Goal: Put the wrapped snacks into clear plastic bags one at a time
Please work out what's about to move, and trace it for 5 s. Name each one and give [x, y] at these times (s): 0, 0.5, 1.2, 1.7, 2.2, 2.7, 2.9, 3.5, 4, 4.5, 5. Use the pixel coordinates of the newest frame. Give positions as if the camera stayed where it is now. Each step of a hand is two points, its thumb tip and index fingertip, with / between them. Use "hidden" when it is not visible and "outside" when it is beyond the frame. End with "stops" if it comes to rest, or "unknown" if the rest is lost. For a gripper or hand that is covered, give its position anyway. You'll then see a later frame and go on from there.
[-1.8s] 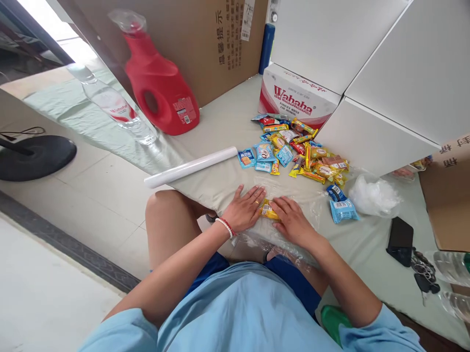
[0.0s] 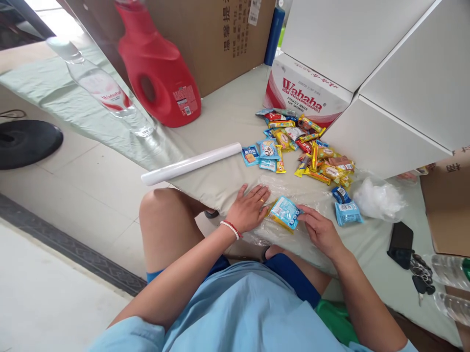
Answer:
light blue snack packet: [286, 211] [287, 206] [280, 215] [277, 222] [282, 213] [281, 209] [284, 211] [288, 211] [288, 211] [294, 209] [293, 209]
yellow cake packet: [279, 220] [279, 220] [273, 220] [270, 214] [274, 207] hidden hidden hidden hidden hidden hidden
clear plastic bag: [281, 227] [283, 227] [280, 224] [283, 221] [283, 219] [283, 217] [284, 217] [285, 214] [282, 204] [293, 203] [294, 200]
left hand: [267, 207]/[273, 193] [268, 208]/[273, 194] [268, 208]/[274, 193] [268, 208]/[272, 194] [268, 208]/[272, 194] [267, 208]/[272, 194] [267, 209]/[271, 193] [248, 220]/[256, 216] [239, 196]/[239, 190] [290, 216]/[295, 210] [289, 216]/[294, 211]
right hand: [306, 219]/[296, 220] [287, 213]/[286, 204] [286, 224]/[281, 220] [282, 232]/[277, 209] [291, 224]/[280, 201] [287, 220]/[283, 199] [289, 222]/[283, 199] [315, 236]/[308, 233] [310, 209]/[307, 210] [308, 192]/[306, 182] [297, 188]/[295, 187]

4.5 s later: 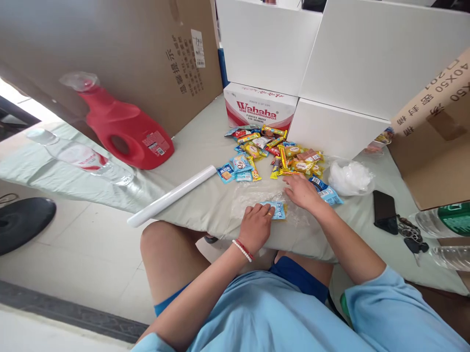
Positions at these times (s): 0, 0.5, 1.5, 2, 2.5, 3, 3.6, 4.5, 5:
light blue snack packet: [275, 209] [275, 209] [268, 212] [266, 211] [268, 211] [271, 209] [268, 205] hidden hidden
clear plastic bag: [273, 203] [273, 201] [262, 210] [262, 211] [268, 212] [279, 212] [268, 206] [388, 184] hidden
left hand: [271, 216]/[276, 210] [271, 217]/[276, 211] [255, 200]/[254, 201] [246, 200]/[244, 193] [264, 211]/[265, 211] [273, 228]/[279, 211] [269, 225]/[276, 213] [284, 227]/[300, 219] [252, 215]/[258, 208]
right hand: [284, 190]/[281, 181] [273, 189]/[271, 189] [278, 216]/[269, 219] [270, 219]/[263, 217] [277, 224]/[262, 219] [299, 211]/[300, 205] [275, 204]/[273, 206] [401, 191]/[403, 182] unknown

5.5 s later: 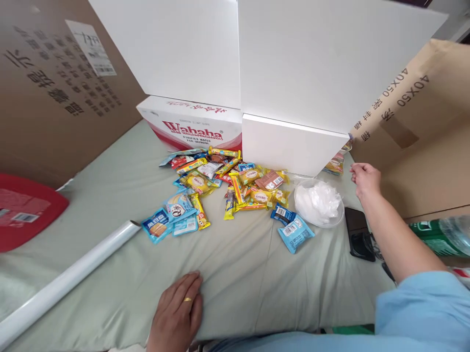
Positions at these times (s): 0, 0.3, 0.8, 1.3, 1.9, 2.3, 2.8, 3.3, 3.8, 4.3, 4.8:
clear plastic bag: hidden [326, 199] [253, 268] [249, 289] [239, 315] [221, 313] [239, 298] [230, 303] [234, 314] [234, 308] [220, 315]
left hand: [195, 291]/[204, 279] [194, 294]/[204, 282] [221, 302]/[224, 264] [251, 299]/[249, 284] [250, 316]/[248, 304] [233, 333]/[226, 296] [232, 314]/[222, 304] [214, 324]/[209, 323] [222, 335]/[217, 327] [197, 312]/[203, 313] [217, 327]/[216, 304]
right hand: [352, 161]/[347, 166] [328, 201]/[335, 202] [261, 278]/[268, 271] [257, 285]/[258, 283] [334, 222]/[328, 214] [328, 221]/[329, 208] [247, 295]/[250, 291] [253, 296]/[261, 288] [245, 325]/[249, 280] [275, 312]/[272, 315] [231, 309]/[227, 302]

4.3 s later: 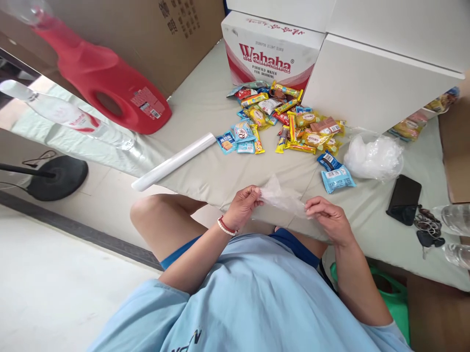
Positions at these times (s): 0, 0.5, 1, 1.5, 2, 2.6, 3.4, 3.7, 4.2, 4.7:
clear plastic bag: [281, 199] [271, 200] [278, 212] [279, 204] [266, 201] [267, 196] [280, 192] [283, 189] [272, 192] [270, 189]
left hand: [260, 189]/[259, 196] [272, 202]/[267, 196] [261, 189]/[267, 212] [259, 187]/[271, 187] [229, 186]/[235, 190] [238, 200]/[237, 204] [261, 175]/[263, 165] [259, 181]/[262, 167] [251, 181]/[255, 166] [251, 181]/[255, 167]
right hand: [309, 213]/[307, 213] [279, 200]/[275, 198] [317, 182]/[319, 179] [252, 227]/[256, 217] [302, 209]/[302, 211] [293, 167]/[291, 171] [306, 188]/[314, 180] [326, 195]/[324, 193] [299, 145]/[297, 147] [282, 134]/[293, 137]

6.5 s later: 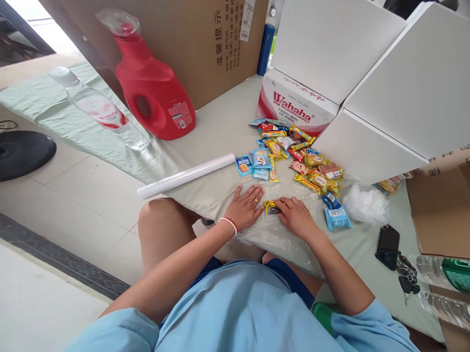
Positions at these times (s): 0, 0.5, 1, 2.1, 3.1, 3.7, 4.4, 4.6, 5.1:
clear plastic bag: [279, 225] [281, 222] [276, 224] [286, 211] [290, 199] [280, 205] [279, 205] [274, 204] [286, 205]
yellow and brown snack bars: [274, 207] [279, 211] [279, 211] [279, 211] [287, 208] [276, 208] [272, 205] [270, 205] [278, 203]
yellow snack bar: [308, 183] [308, 176] [273, 204] [284, 206] [289, 204] [276, 204] [273, 201] [272, 200] [279, 200]
left hand: [264, 206]/[267, 190] [264, 206]/[267, 190] [262, 205]/[266, 191] [247, 205]/[247, 206] [280, 209]/[284, 202] [275, 210]/[279, 207] [276, 192]/[269, 172] [266, 200]/[260, 197] [278, 210]/[281, 207]
right hand: [280, 215]/[274, 202] [307, 181]/[308, 175] [276, 212]/[273, 201] [315, 225]/[311, 224] [302, 194]/[303, 190] [282, 209]/[274, 203] [278, 215]/[267, 210] [278, 215]/[268, 210] [277, 213]/[272, 213]

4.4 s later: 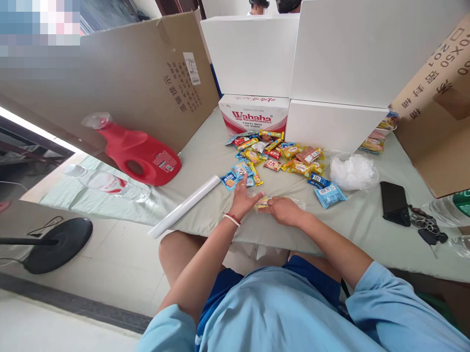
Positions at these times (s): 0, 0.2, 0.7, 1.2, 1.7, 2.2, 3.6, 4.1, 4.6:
clear plastic bag: [266, 203] [261, 203] [270, 201] [279, 203] [262, 198] [268, 194] [384, 140] [378, 130] [378, 130]
yellow and brown snack bars: [264, 205] [261, 205] [267, 202] [274, 205] [264, 199] [268, 196] [383, 144] hidden hidden
yellow snack bar: [263, 201] [261, 201] [267, 199] [273, 201] [263, 196] [269, 193] [384, 140] hidden hidden
left hand: [261, 192]/[250, 177] [254, 203]/[250, 202] [266, 208]/[270, 204] [269, 220]/[273, 202] [263, 220]/[270, 203] [258, 201]/[259, 201] unknown
right hand: [270, 212]/[261, 212] [269, 212]/[260, 211] [268, 211]/[265, 213] [298, 208]/[299, 206] [268, 200]/[267, 200] [263, 209]/[263, 203] [393, 140]/[391, 141] [382, 136]/[379, 137] [383, 177]/[383, 181]

